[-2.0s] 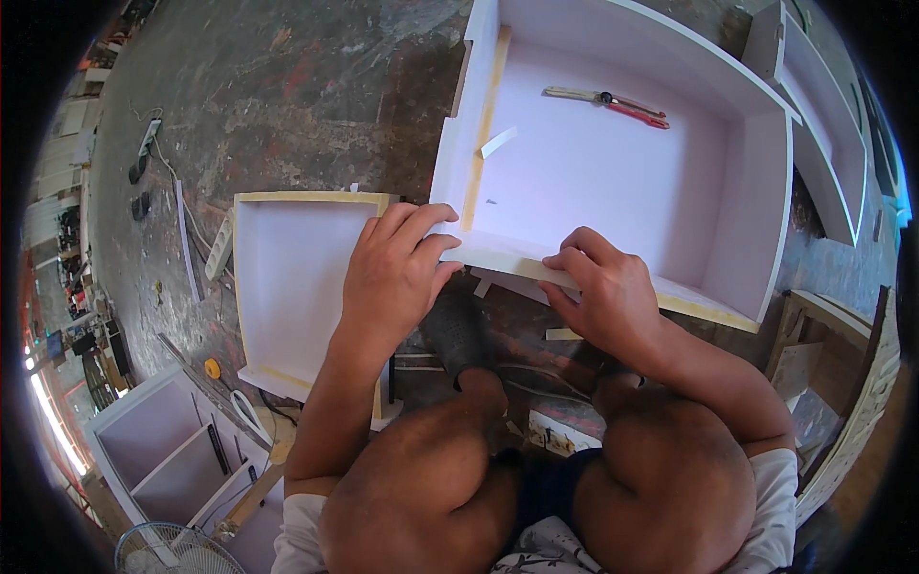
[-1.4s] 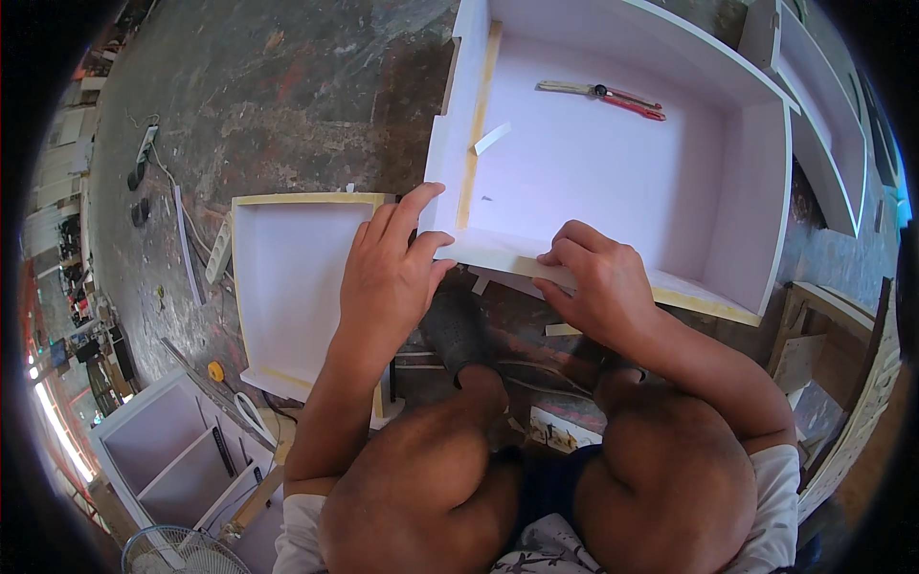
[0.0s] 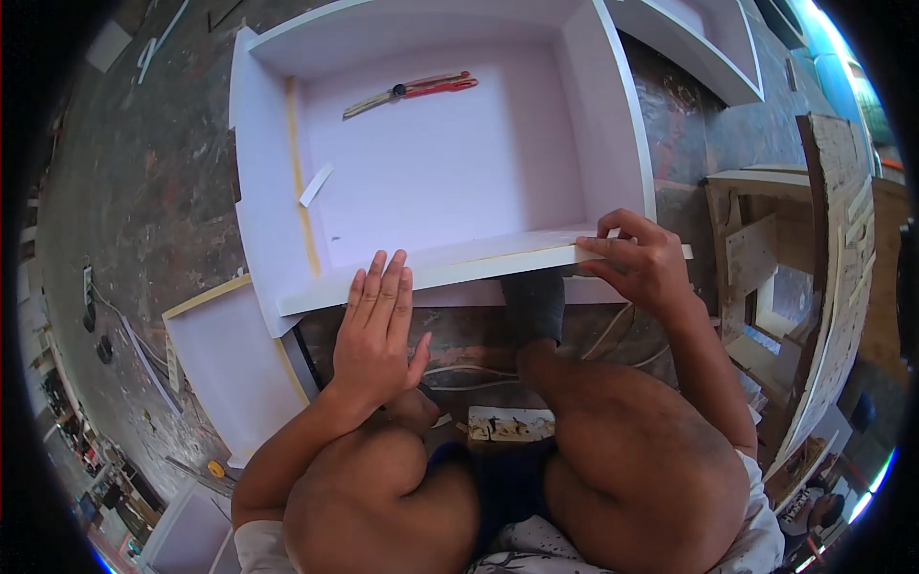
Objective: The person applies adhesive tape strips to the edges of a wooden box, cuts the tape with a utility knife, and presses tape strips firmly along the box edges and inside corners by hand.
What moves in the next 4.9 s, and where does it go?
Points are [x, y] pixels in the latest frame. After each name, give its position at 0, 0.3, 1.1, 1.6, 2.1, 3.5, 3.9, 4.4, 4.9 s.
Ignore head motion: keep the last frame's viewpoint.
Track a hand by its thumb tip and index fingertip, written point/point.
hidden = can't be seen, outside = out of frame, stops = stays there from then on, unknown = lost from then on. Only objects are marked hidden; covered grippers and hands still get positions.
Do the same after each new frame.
white edge tape strip: [481, 267] [489, 265] [511, 257] [494, 257] [506, 255] [529, 253] [529, 254] [511, 256] [529, 257]
left hand: [421, 337]/[409, 270] [427, 336]/[422, 267] [481, 323]/[496, 259] [526, 312]/[555, 251] [568, 300]/[601, 246] [607, 307]/[632, 272] [609, 305]/[638, 267] [623, 296]/[668, 255] [495, 302]/[537, 262]
right hand: [589, 266]/[585, 243] [585, 264]/[584, 241] [583, 263]/[585, 246] [612, 260]/[613, 238] [623, 262]/[627, 235] [649, 236]/[648, 243] [646, 233]/[643, 240] [679, 216]/[664, 220] [620, 144]/[625, 128]

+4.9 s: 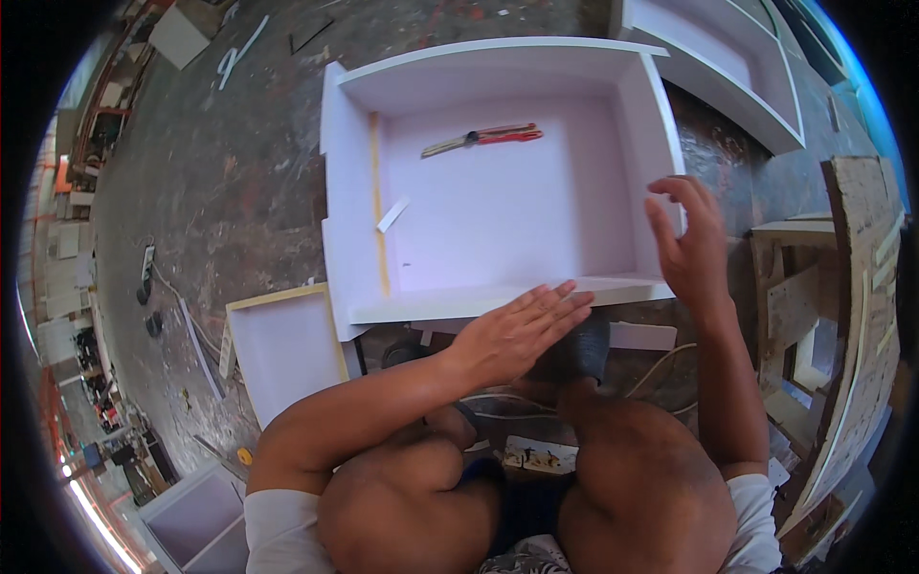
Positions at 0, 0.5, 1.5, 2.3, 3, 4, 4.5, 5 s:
small white pressing block: [744, 374] [744, 374] [739, 342] [659, 275] [560, 287] [505, 288] [572, 276] [512, 312]
left hand: [542, 337]/[582, 303] [405, 358]/[404, 311] [376, 348]/[376, 304] [388, 326]/[387, 301] [519, 311]/[564, 271] [351, 269]/[323, 235] [368, 260]/[356, 227] [369, 264]/[355, 232]
right hand: [658, 199]/[663, 184] [650, 314]/[645, 305] [734, 341]/[745, 338] [668, 303]/[668, 266] [564, 320]/[564, 292] [524, 311]/[521, 267] [585, 297]/[595, 245] [541, 337]/[523, 286]

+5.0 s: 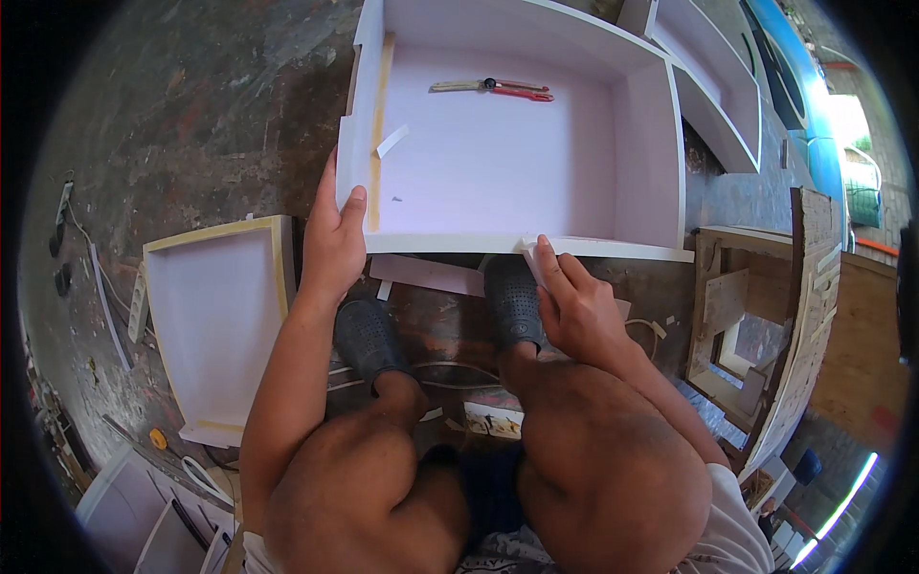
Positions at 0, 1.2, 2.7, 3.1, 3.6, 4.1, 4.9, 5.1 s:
small white pressing block: [531, 260] [536, 257] [416, 225] [520, 223] [631, 246] [664, 249] [569, 246] [495, 241]
left hand: [356, 189]/[341, 150] [356, 190]/[341, 150] [360, 204]/[357, 154] [497, 258]/[513, 232] [476, 255]/[505, 238] [487, 252]/[499, 240] [460, 346]/[483, 343] [455, 352]/[471, 346]
right hand: [545, 291]/[540, 236] [549, 286]/[543, 231] [442, 271]/[424, 209] [540, 259]/[545, 205] [637, 269]/[659, 235] [668, 263]/[688, 241] [568, 271]/[597, 223] [499, 277]/[513, 214]

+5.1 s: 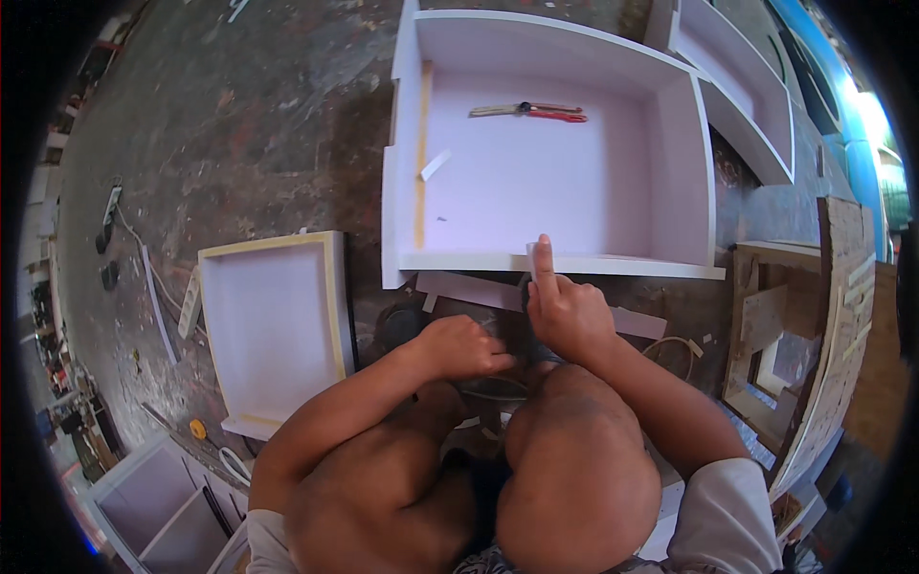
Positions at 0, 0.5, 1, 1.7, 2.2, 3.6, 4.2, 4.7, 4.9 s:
white wooden drawer box: [543, 158] [543, 158] [543, 158] [543, 158] [553, 146] [420, 83] [498, 130] [511, 125] [509, 119]
red utility knife: [530, 110] [530, 110] [539, 120] [744, 288] [691, 337] hidden [707, 353] stops
white edge tape strip: [827, 366] [827, 366] [827, 366] [827, 366] [827, 366] [827, 366] [827, 366] [831, 342] [831, 422]
small white pressing block: [533, 260] [421, 292] [433, 306] [451, 326] stops
left hand: [492, 362]/[507, 357] [467, 404]/[467, 397] [483, 294]/[483, 271] [463, 276]/[467, 249] [472, 277]/[471, 252] [379, 219]/[370, 197] [578, 275]/[557, 259] [572, 278]/[553, 261] [570, 265]/[552, 248]
right hand: [534, 294]/[546, 235] [429, 325]/[420, 259] [550, 130]/[553, 124] [750, 304]/[746, 294] [691, 349]/[696, 350] [666, 107]/[629, 83] [812, 300]/[809, 294] [819, 340]/[816, 344] [828, 329]/[831, 329]

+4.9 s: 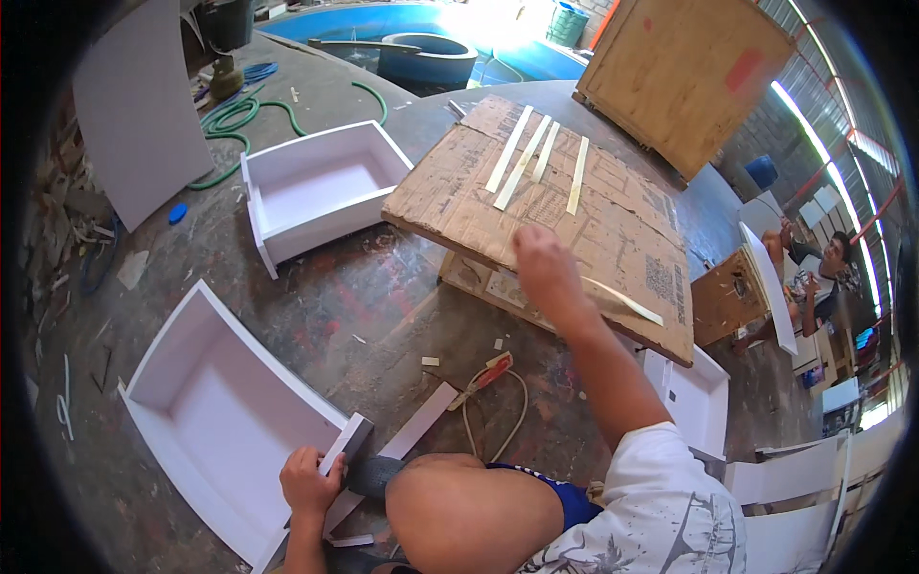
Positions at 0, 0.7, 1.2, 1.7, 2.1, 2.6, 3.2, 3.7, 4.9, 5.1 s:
white wooden drawer box: [230, 423] [176, 478] [214, 461] [215, 468] [217, 468] [224, 465] [226, 466] [226, 468] [234, 467] [235, 469]
white edge tape strip: [596, 286] [181, 521] [279, 498] [303, 502] [304, 500] [306, 495] [318, 492] stops
left hand: [338, 456]/[320, 460] [201, 515]/[203, 514] [250, 547]/[244, 543] stops
right hand: [517, 247]/[521, 240] [202, 495]/[195, 487] [276, 519]/[275, 515] [291, 531]/[292, 528] [289, 534]/[293, 529] [301, 515]/[304, 503] [271, 475]/[268, 462] [303, 520]/[305, 515] [325, 491]/[326, 487] [328, 490]/[329, 485]

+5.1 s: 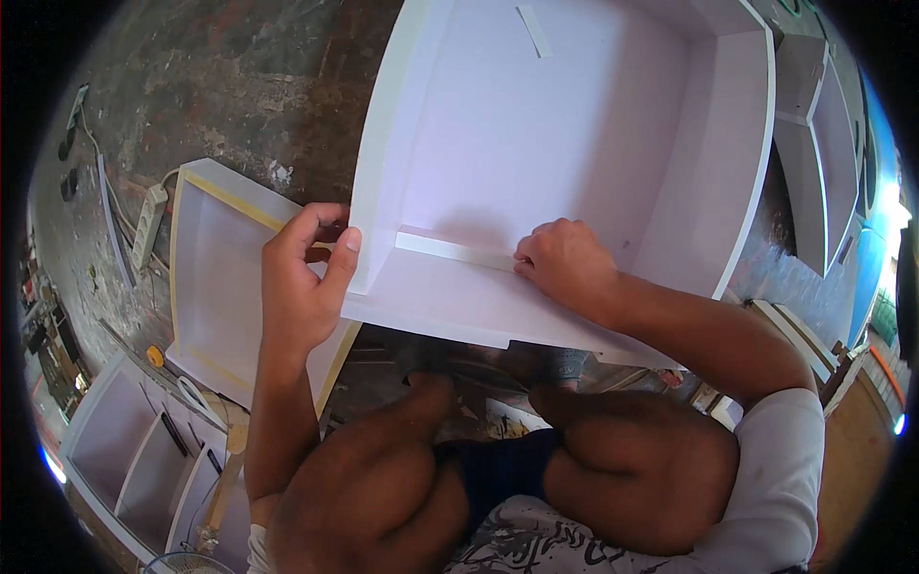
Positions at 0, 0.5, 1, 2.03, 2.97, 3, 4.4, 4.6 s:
white wooden drawer box: [553, 165] [559, 118] [562, 118] [557, 90] [548, 93] [552, 91] [563, 107] [549, 131]
white edge tape strip: [505, 261] [510, 256] [528, 255] hidden hidden hidden [519, 240] [495, 245]
left hand: [356, 229]/[350, 218] [383, 229]/[369, 220] [389, 214]/[375, 211] [395, 184]/[380, 192] [398, 187]/[387, 189] [397, 186]/[386, 189] [334, 175]/[330, 174] [324, 203]/[322, 206]
right hand: [526, 270]/[531, 265] [526, 266]/[547, 259] [552, 251]/[552, 232] [577, 205]/[577, 201] [618, 194]/[621, 191] [620, 192]/[621, 189] [588, 247]/[587, 243] [595, 260]/[591, 255]

